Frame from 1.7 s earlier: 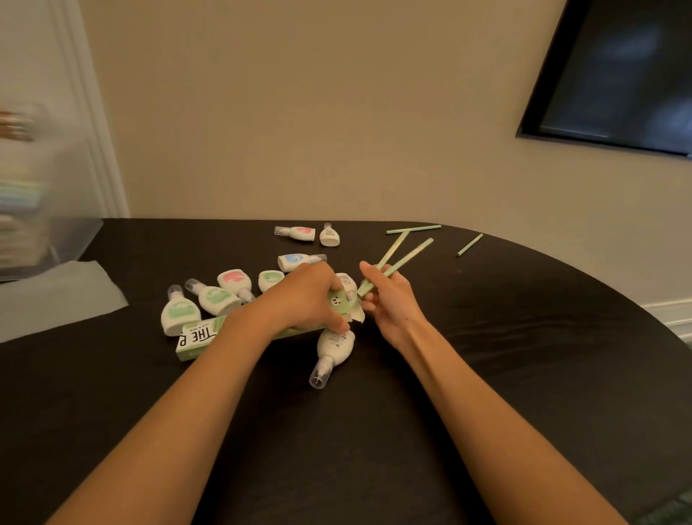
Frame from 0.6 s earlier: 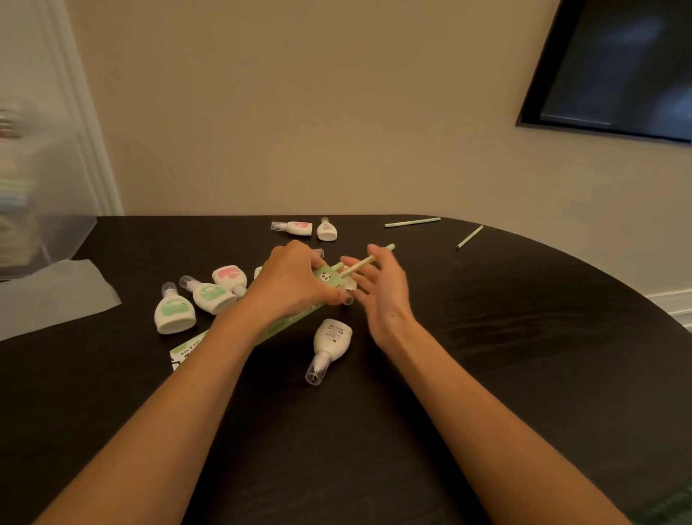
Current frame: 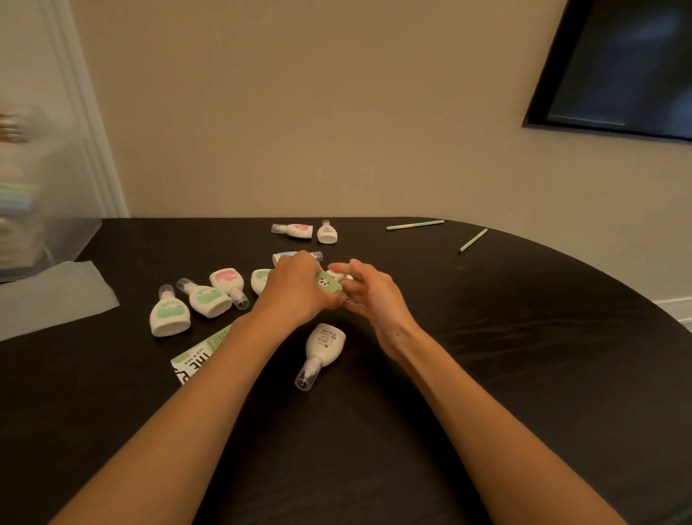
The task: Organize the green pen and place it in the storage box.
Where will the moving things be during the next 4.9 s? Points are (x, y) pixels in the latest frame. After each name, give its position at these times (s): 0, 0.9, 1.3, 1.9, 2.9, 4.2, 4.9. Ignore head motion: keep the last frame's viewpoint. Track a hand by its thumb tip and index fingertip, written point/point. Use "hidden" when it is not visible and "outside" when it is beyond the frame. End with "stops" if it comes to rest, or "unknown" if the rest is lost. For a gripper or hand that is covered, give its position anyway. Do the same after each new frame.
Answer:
green panda pencil box: (254, 328) (336, 241) (331, 234) (311, 229) (185, 283) (190, 314) (210, 311)
green pencil: (474, 240) (479, 233) (454, 230) (391, 212) (362, 205) (335, 246) (323, 242)
green pencil: (415, 225) (415, 225) (415, 225) (404, 227) (368, 267) (345, 249) (337, 243)
left hand: (343, 291)/(325, 284) (397, 227)/(381, 216) (386, 223)/(372, 214) (366, 215)/(352, 208) (271, 242)/(253, 232) (286, 297)/(277, 259) (280, 301)/(282, 270)
right hand: (349, 261)/(327, 264) (471, 232)/(488, 245) (459, 237)/(470, 243) (412, 228)/(397, 219) (347, 216)/(348, 236) (318, 237)/(305, 252) (306, 238)/(299, 249)

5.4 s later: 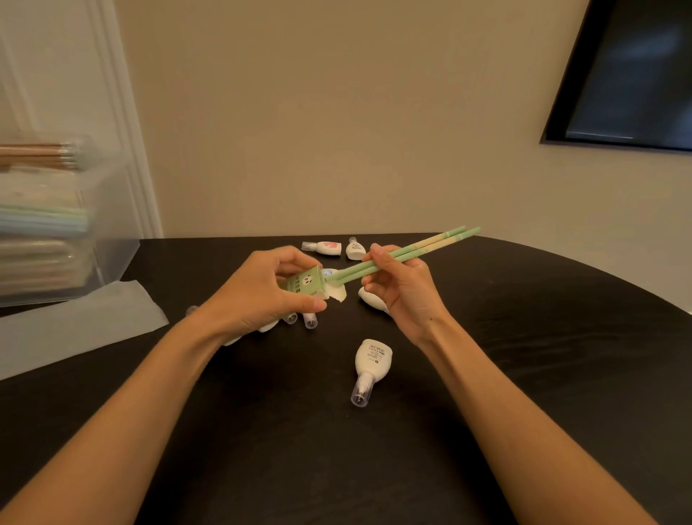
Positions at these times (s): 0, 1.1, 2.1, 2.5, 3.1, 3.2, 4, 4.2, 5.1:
green panda pencil box: (292, 288) (262, 288) (264, 287) (289, 264) (302, 276) (301, 272) (291, 278) (305, 286) (307, 293)
left hand: (328, 307)/(326, 269) (332, 294)/(331, 256) (332, 288)/(330, 250) (352, 259)/(349, 221) (311, 224)/(309, 202) (306, 211)/(299, 202) (315, 210)/(312, 194) (316, 154)/(300, 220) (310, 216)/(308, 207)
right hand: (369, 248)/(363, 255) (335, 254)/(336, 257) (339, 247)/(355, 215) (361, 252)/(349, 233) (296, 257)/(287, 227) (294, 248)/(289, 218) (260, 278)/(285, 226) (279, 265)/(277, 217) (334, 204)/(295, 222)

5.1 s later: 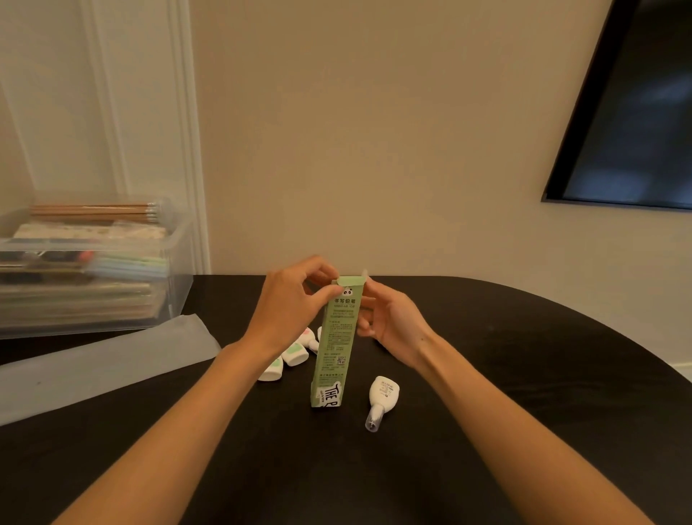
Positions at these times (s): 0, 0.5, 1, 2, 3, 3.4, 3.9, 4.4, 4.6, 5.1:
green panda pencil box: (337, 342) (332, 341) (331, 343) (329, 341) (255, 211) (142, 179) (77, 226) (61, 233) (56, 229) (56, 229)
left hand: (343, 286)/(341, 279) (341, 259)/(336, 276) (338, 268)/(336, 271) (325, 283)/(329, 280) (264, 215)/(252, 226) (140, 202)/(147, 187) (70, 234)/(84, 223) (68, 225)/(68, 234) (117, 188)/(121, 182) (220, 305)/(217, 313)
right hand: (360, 274)/(330, 286) (348, 270)/(321, 293) (344, 275)/(333, 268) (346, 287)/(335, 282) (286, 198)/(281, 199) (177, 182)/(175, 173) (131, 227)/(128, 223) (135, 226)/(123, 220) (173, 199)/(173, 192) (263, 318)/(274, 320)

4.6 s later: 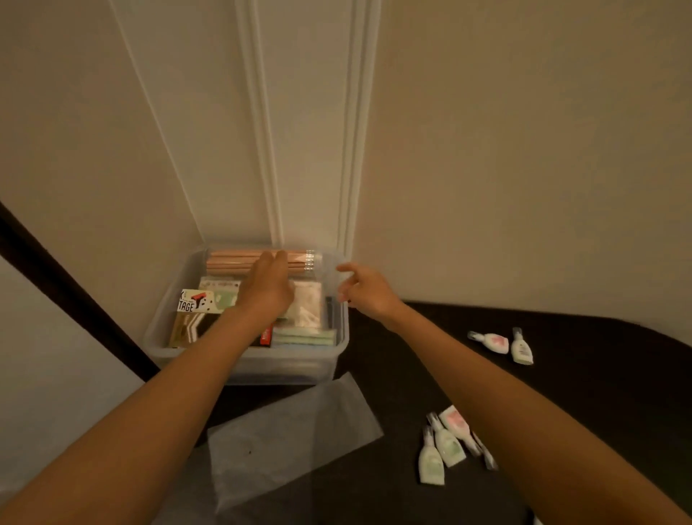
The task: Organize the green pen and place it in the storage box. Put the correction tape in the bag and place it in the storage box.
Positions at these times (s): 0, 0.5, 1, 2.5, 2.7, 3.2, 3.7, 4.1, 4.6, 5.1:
translucent plastic bag: (292, 438) (292, 438) (315, 444) outside outside (372, 517) (425, 479) (432, 468) (433, 451) (431, 445)
white correction bottle with green label: (430, 461) (430, 461) (434, 453) (483, 509) (475, 510) (440, 511) (430, 495) (437, 489) (427, 470) (422, 461)
white correction bottle with pink label: (457, 425) (457, 425) (457, 425) (457, 425) (457, 425) (457, 425) (457, 425) (457, 425) (457, 425) (471, 423)
left hand: (289, 275)/(286, 257) (385, 399)/(379, 399) (387, 443)/(387, 449) (453, 503)/outside (460, 504)/outside (460, 513)/(443, 497) (440, 497)/(417, 473) (426, 478)/(421, 495) (415, 463)/(414, 461) (416, 454)/(409, 449)
right hand: (344, 293)/(337, 267) (430, 427)/(436, 420) (424, 451)/(431, 425) (480, 495)/(473, 488) (477, 509)/(460, 484) (469, 499)/(460, 502) (469, 481)/(468, 483) (462, 475)/(459, 474) (467, 474)/(462, 485) (479, 438)/(482, 430)

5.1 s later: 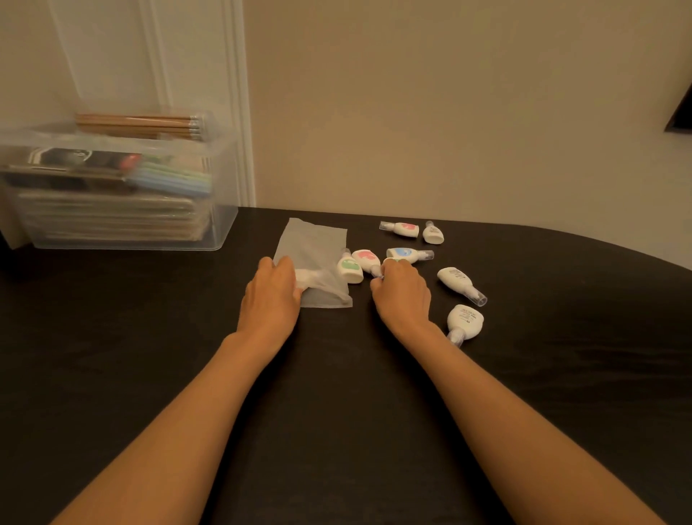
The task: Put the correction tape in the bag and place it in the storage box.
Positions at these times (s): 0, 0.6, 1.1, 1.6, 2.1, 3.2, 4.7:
white correction bottle with pink label: (369, 262) (355, 266) (346, 284) (334, 278) (324, 275) (318, 262) (324, 254)
white correction bottle with green label: (349, 268) (349, 268) (349, 268) (349, 268) (349, 268) (353, 248) (317, 269)
left hand: (299, 280)/(291, 275) (305, 268)/(306, 272) (304, 275)/(302, 281) (332, 289)/(304, 272) (305, 279)/(299, 266) (293, 271)/(293, 253) (293, 273)/(296, 266)
right hand: (377, 274)/(382, 272) (381, 257)/(375, 260) (341, 274)/(349, 278) (352, 280)/(363, 262) (363, 273)/(357, 280) (348, 261)/(357, 241) (388, 281)/(398, 243)

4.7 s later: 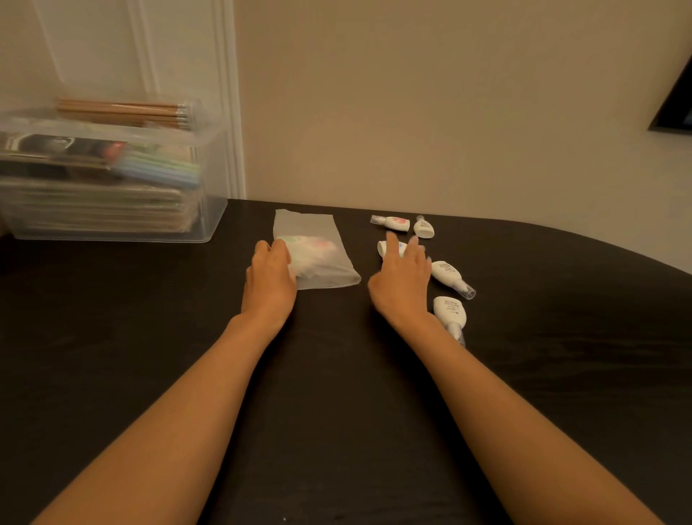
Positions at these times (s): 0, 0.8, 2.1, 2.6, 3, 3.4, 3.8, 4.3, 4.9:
translucent plastic bag: (313, 249) (310, 248) (320, 252) stops
white correction bottle with pink label: (316, 246) (314, 245) (327, 244) (330, 238) stops
white correction bottle with green label: (398, 263) (330, 263) (333, 267) (333, 260) hidden hidden hidden hidden hidden
white correction bottle with printed back and green label: (451, 316) (451, 316) (451, 316) (451, 316) (446, 317) (388, 286) (339, 280) (333, 271) (335, 268)
left hand: (284, 266)/(287, 259) (289, 252)/(294, 266) (325, 267)/(302, 251) (315, 263)/(312, 259) (311, 265)/(315, 267) (316, 262)/(314, 267) (317, 252)/(316, 260) (337, 276)/(329, 257) (342, 269)/(320, 255)
right hand: (379, 274)/(389, 237) (356, 257)/(347, 253) (347, 283)/(351, 288) (360, 254)/(379, 261) (415, 312)/(450, 294) (378, 265)/(383, 297) (343, 286)/(342, 276) (335, 270)/(340, 267) (374, 270)/(369, 278)

